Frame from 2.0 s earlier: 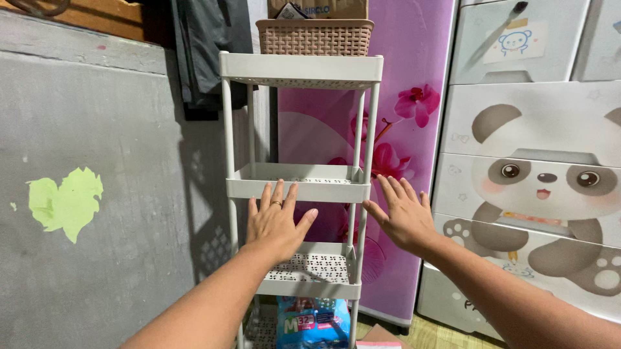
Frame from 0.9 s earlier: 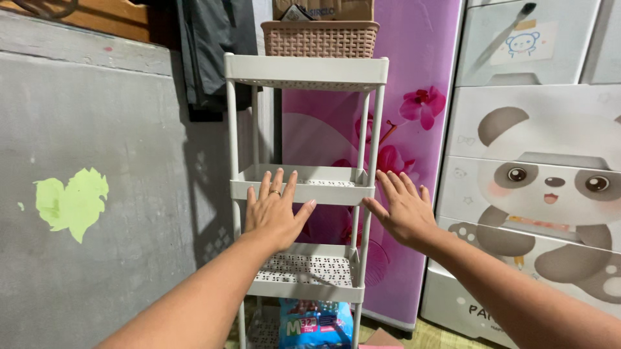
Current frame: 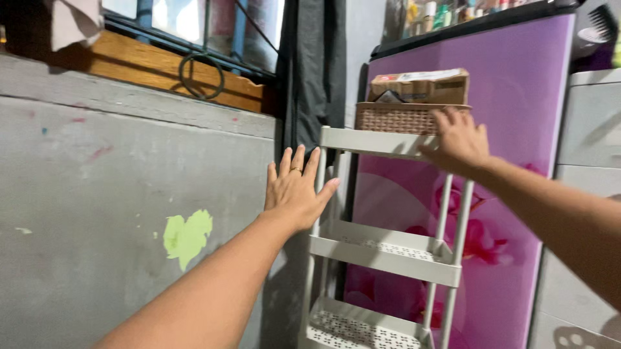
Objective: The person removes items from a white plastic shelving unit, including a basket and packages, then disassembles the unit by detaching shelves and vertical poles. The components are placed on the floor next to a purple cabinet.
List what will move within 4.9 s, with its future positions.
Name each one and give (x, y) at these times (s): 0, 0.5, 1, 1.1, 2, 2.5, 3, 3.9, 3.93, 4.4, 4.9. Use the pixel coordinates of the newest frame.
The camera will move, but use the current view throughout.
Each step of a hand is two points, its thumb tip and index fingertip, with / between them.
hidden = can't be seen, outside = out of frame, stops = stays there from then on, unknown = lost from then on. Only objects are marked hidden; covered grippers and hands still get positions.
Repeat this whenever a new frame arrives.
brown woven basket holding a cardboard box: (412, 109) (414, 111) (418, 100) (417, 99) (389, 92) (397, 225) outside outside outside outside outside
left hand: (336, 183)/(314, 149) (333, 186)/(312, 153) (341, 194)/(320, 161) (343, 193)/(320, 160) (304, 124)/(308, 137) (332, 209)/(321, 238) outside outside outside outside outside
right hand: (422, 152)/(435, 110) (449, 138)/(440, 104) (452, 126)/(456, 107) (451, 126)/(455, 106) (433, 116)/(439, 99) (452, 256)/(458, 237) outside outside outside outside outside

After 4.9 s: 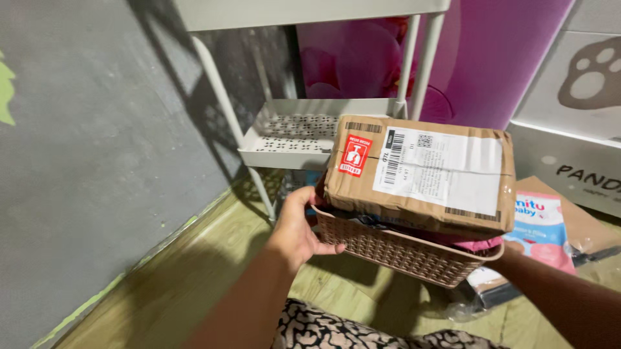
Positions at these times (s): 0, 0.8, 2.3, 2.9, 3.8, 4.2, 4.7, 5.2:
brown woven basket holding a cardboard box: (412, 204) (501, 207) (538, 202) (565, 230) (586, 218) (579, 209) stops
pink and blue Mitu baby wipes pack: (537, 231) (537, 231) outside outside (508, 328) stops
left hand: (315, 191)/(321, 201) (407, 208)/(417, 210) (466, 211)/(475, 218) (486, 224)/(494, 230) (516, 189)/(537, 213) (507, 168)/(493, 196) (481, 200)/(461, 211) (480, 195)/(462, 208)
right hand: (436, 235)/(437, 218) (600, 192)/(593, 177) outside outside outside outside outside outside

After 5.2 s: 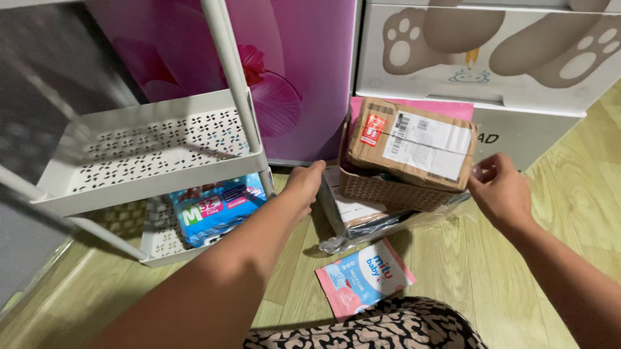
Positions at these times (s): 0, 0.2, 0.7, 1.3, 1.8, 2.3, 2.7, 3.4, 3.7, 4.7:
pink and blue Mitu baby wipes pack: (365, 278) (365, 278) (365, 278) (358, 278) (366, 271) (427, 69) (426, 102) stops
left hand: (322, 161)/(316, 176) (324, 163)/(322, 182) (322, 174)/(314, 187) (296, 199)/(288, 206) (301, 198)/(296, 202) (298, 151)/(296, 154) (294, 153)/(293, 155) (229, 101)/(236, 101) outside (158, 212)/(163, 211)
right hand: (467, 177)/(481, 171) (462, 175)/(476, 169) (472, 174)/(467, 177) (379, 277)/(383, 238) (396, 259)/(386, 247) (478, 73)/(479, 60) (472, 116)/(461, 107) (484, 47)/(475, 30) outside (263, 213)/(267, 211)

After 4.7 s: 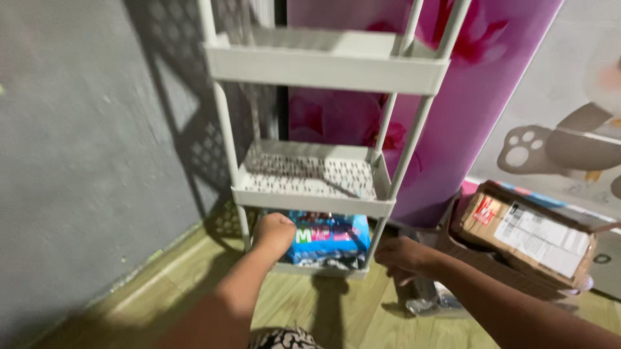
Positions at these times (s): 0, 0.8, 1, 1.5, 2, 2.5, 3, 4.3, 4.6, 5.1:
blue diaper pack: (325, 238) (322, 245) (317, 248) (326, 256) (340, 284) (340, 317) (365, 325) outside outside outside
left hand: (289, 227)/(291, 227) (298, 247)/(289, 246) (298, 244)/(299, 248) (300, 232)/(303, 245) (373, 293)/(374, 299) (300, 290)/(287, 289) (340, 302)/(336, 296) (514, 185)/(480, 153) (434, 215)/(414, 197) (409, 253)/(401, 247)
right hand: (377, 258)/(374, 258) (331, 219)/(333, 221) (328, 224)/(329, 224) (344, 252)/(344, 237) (392, 242)/(389, 253) (369, 315)/(373, 271) (393, 326)/(396, 311) outside outside outside

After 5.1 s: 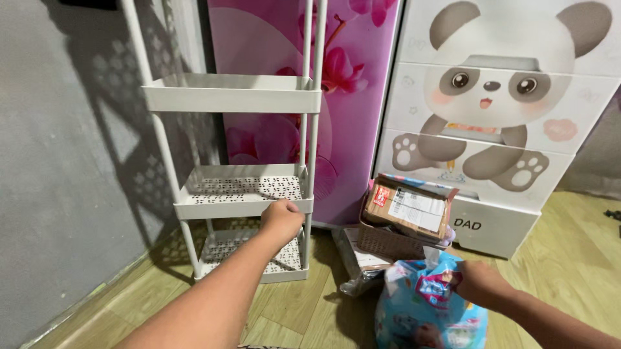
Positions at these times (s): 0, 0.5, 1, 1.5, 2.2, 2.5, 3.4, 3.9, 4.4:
blue diaper pack: (432, 305) (432, 270) (432, 270) (432, 270) hidden hidden hidden hidden hidden
white plastic four-tier shelving unit: (233, 99) (233, 99) (230, 103) (222, 100) (217, 86) (220, 101) (208, 103) (241, 109) (243, 108)
left hand: (300, 217)/(297, 216) (321, 199)/(310, 187) (316, 156)/(310, 162) (289, 182)/(289, 185) (285, 43)/(271, 15) outside outside outside outside
right hand: (455, 282)/(460, 283) (381, 223)/(384, 220) (363, 198)/(361, 198) (289, 83)/(288, 78) outside outside outside outside outside

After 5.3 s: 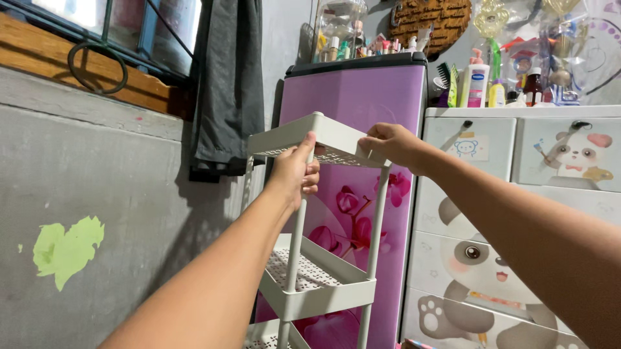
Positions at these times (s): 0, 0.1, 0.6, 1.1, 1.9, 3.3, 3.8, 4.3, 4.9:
white plastic four-tier shelving unit: (310, 276) (311, 276) (302, 274) (278, 270) (281, 270) (308, 276) (311, 278) (290, 265) (265, 277)
left hand: (309, 134)/(311, 155) (312, 129)/(324, 157) (301, 140)/(290, 155) (246, 166)/(219, 149) (330, 168)/(335, 171) (318, 152)/(329, 162) (320, 152)/(327, 163) (280, 144)/(272, 152) (212, 134)/(201, 152)
right hand: (360, 141)/(361, 146) (360, 142)/(363, 147) (370, 152)/(352, 137) (350, 143)/(345, 129) (331, 152)/(329, 137) (316, 134)/(321, 142) (313, 129)/(319, 137) (357, 170)/(365, 131) (364, 161)/(349, 169)

